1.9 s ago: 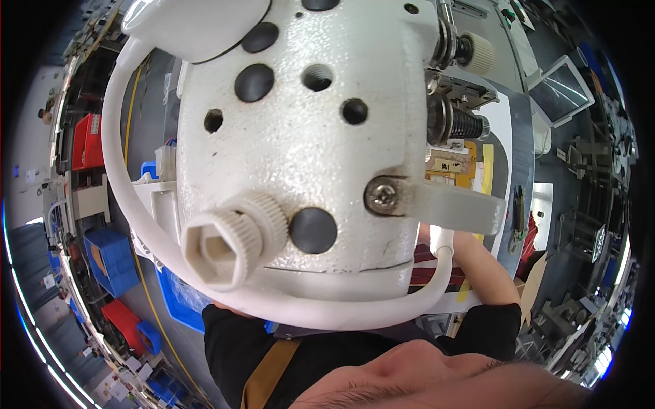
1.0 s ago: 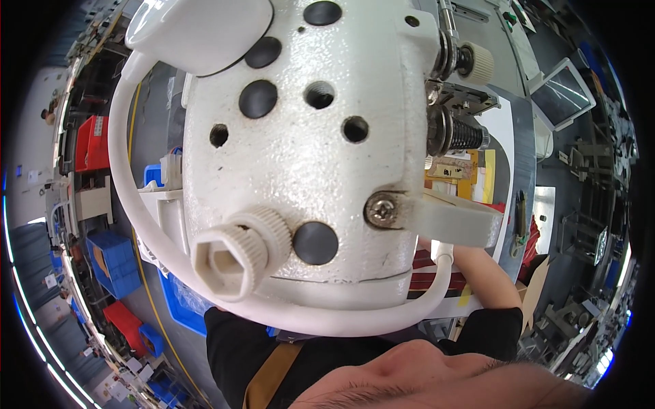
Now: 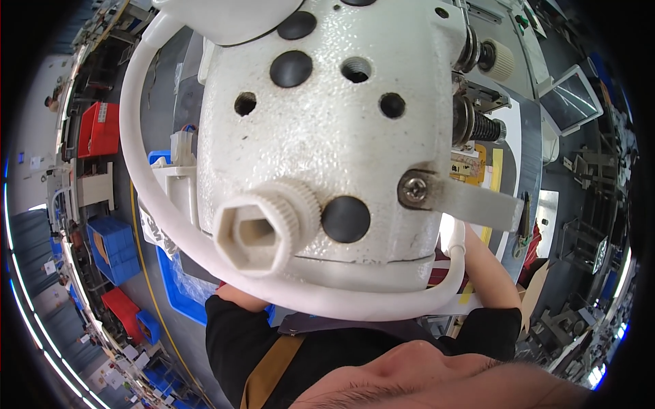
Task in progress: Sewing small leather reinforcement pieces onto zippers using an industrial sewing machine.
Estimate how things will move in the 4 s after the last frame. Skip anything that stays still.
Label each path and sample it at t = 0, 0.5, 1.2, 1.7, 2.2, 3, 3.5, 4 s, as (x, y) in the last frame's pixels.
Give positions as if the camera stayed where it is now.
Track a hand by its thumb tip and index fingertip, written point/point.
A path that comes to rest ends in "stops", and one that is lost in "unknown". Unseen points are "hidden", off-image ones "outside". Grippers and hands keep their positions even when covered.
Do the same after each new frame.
red zipper with leather end tab: (497, 214) (497, 214) (497, 214) hidden hidden (457, 202) (449, 195) (447, 198)
left hand: (377, 249)/(381, 221) (375, 255)/(379, 229) (348, 211)/(350, 195) (348, 215)/(353, 199) (354, 214)/(358, 199) (353, 213)/(362, 193) (359, 216)/(362, 185) (366, 218)/(362, 186)
right hand: (415, 217)/(407, 204) (412, 212)/(398, 198) (395, 217)/(389, 206) (395, 217)/(390, 208) (396, 216)/(385, 207) (374, 211)/(371, 192) stops

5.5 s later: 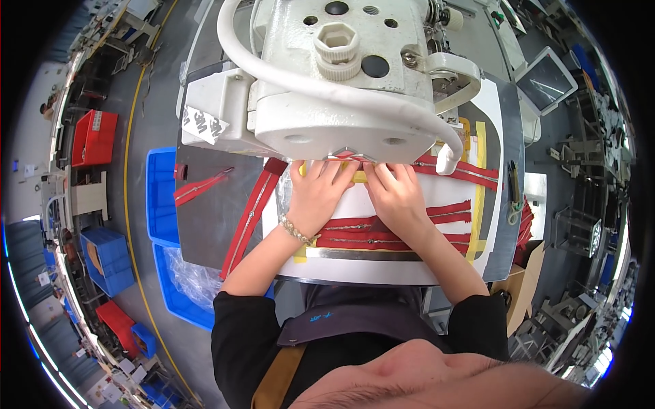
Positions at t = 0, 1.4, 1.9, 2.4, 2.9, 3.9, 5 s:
red zipper with leather end tab: (435, 166) (439, 162) (445, 158) (447, 146) (446, 145) (450, 168) (456, 169)
left hand: (348, 183)/(352, 163) (343, 178)/(351, 157) (335, 170)/(338, 150) (334, 160)/(336, 139) (334, 160)/(331, 138) (346, 180)/(335, 148) (346, 183)/(336, 156)
right hand: (374, 184)/(371, 165) (372, 180)/(371, 164) (377, 178)/(375, 171) (381, 167)/(378, 159) (382, 167)/(379, 158) (387, 178)/(386, 170) (391, 163)/(399, 154)

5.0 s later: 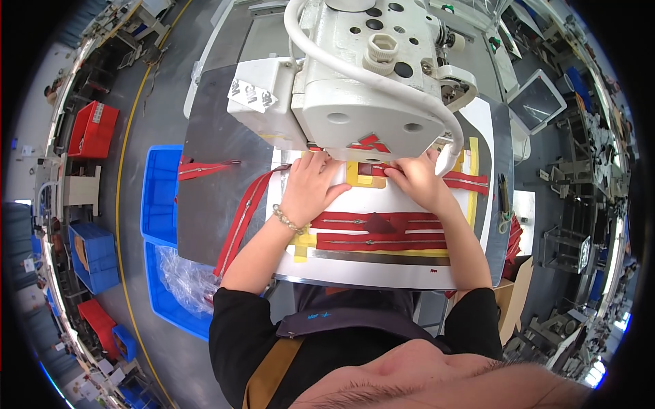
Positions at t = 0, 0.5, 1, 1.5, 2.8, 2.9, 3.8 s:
red zipper with leather end tab: (450, 179) (453, 175) (447, 173) (455, 191) (332, 258) (330, 262) (347, 247)
red zipper with leather end tab: (244, 215) (244, 215) (244, 215) (244, 215) (235, 208) (225, 216) (228, 207)
left hand: (347, 189)/(340, 163) (346, 188)/(342, 162) (347, 188)/(345, 163) (353, 195)/(354, 171) (338, 206)/(351, 207) (339, 209)/(355, 211) (352, 200)/(354, 199)
right hand: (390, 172)/(398, 164) (393, 162)/(401, 170) (376, 166)/(380, 158) (388, 195)/(393, 202) (337, 306)/(312, 286) (339, 312)/(311, 290) (350, 229)/(356, 233)

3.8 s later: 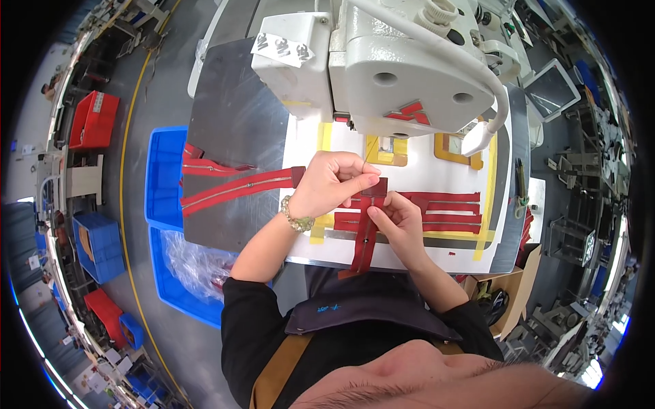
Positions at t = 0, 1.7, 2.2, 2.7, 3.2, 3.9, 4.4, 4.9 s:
red zipper with leather end tab: (366, 227) (373, 229) (374, 229) (373, 228) (339, 215) (330, 211) stops
left hand: (373, 178)/(374, 177) (370, 166)/(375, 166) (377, 187)/(380, 169) (376, 184)/(377, 169) (346, 154)/(345, 140) (329, 144)/(330, 127) (390, 215)/(404, 195) (386, 204)/(392, 206)
right hand: (369, 209)/(375, 212) (378, 207)/(385, 217) (378, 205)/(385, 216) (377, 204)/(384, 214) (359, 230)/(354, 225) (370, 243)/(369, 232) (439, 188)/(442, 182) (413, 186)/(411, 187)

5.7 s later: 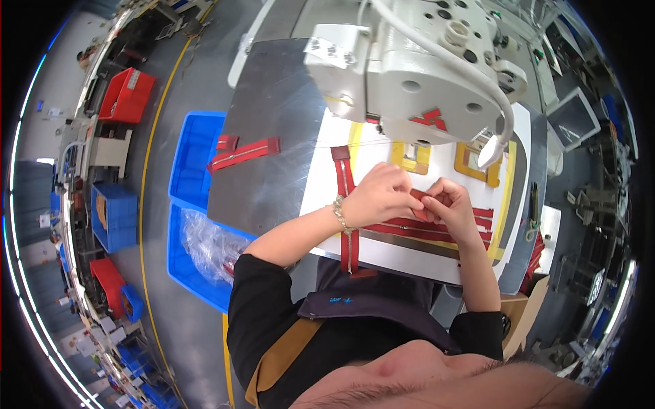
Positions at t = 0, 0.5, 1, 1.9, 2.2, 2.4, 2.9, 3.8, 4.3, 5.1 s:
small dark red leather piece: (420, 202) (412, 187) stops
left hand: (409, 211)/(416, 208) (403, 194)/(400, 190) (400, 189)/(396, 186) (400, 194)/(395, 191) (404, 192)/(392, 189) (405, 194)/(391, 195) (403, 193)/(389, 196) (406, 193)/(395, 198) (409, 195)/(394, 198) (407, 203)/(399, 208)
right hand: (421, 202)/(425, 203) (415, 193)/(417, 192) (406, 199)/(408, 193) (408, 199)/(408, 197) (410, 198)/(409, 199) (413, 197)/(412, 198) (414, 195)/(413, 196) (415, 197)/(420, 201) (418, 194)/(422, 200) (413, 195)/(417, 205)

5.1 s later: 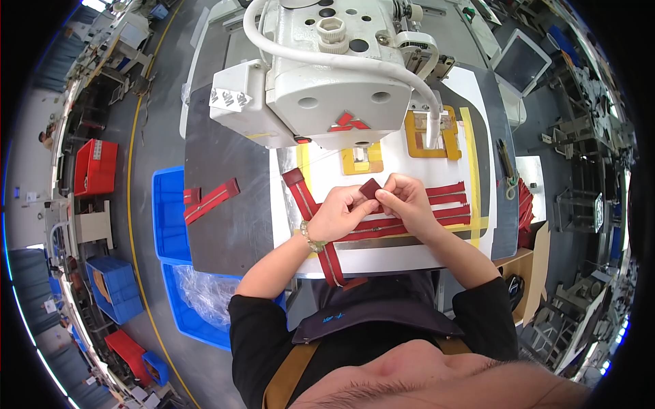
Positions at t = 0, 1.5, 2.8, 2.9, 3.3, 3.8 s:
small dark red leather piece: (370, 189) (368, 167) (364, 153) stops
left hand: (374, 204)/(369, 210) (358, 181)/(353, 175) (345, 173)/(356, 160) (345, 174)/(355, 160) (352, 185)/(357, 161) (348, 185)/(355, 163)
right hand: (377, 195)/(385, 202) (372, 164)/(380, 171) (390, 171)/(376, 159) stops

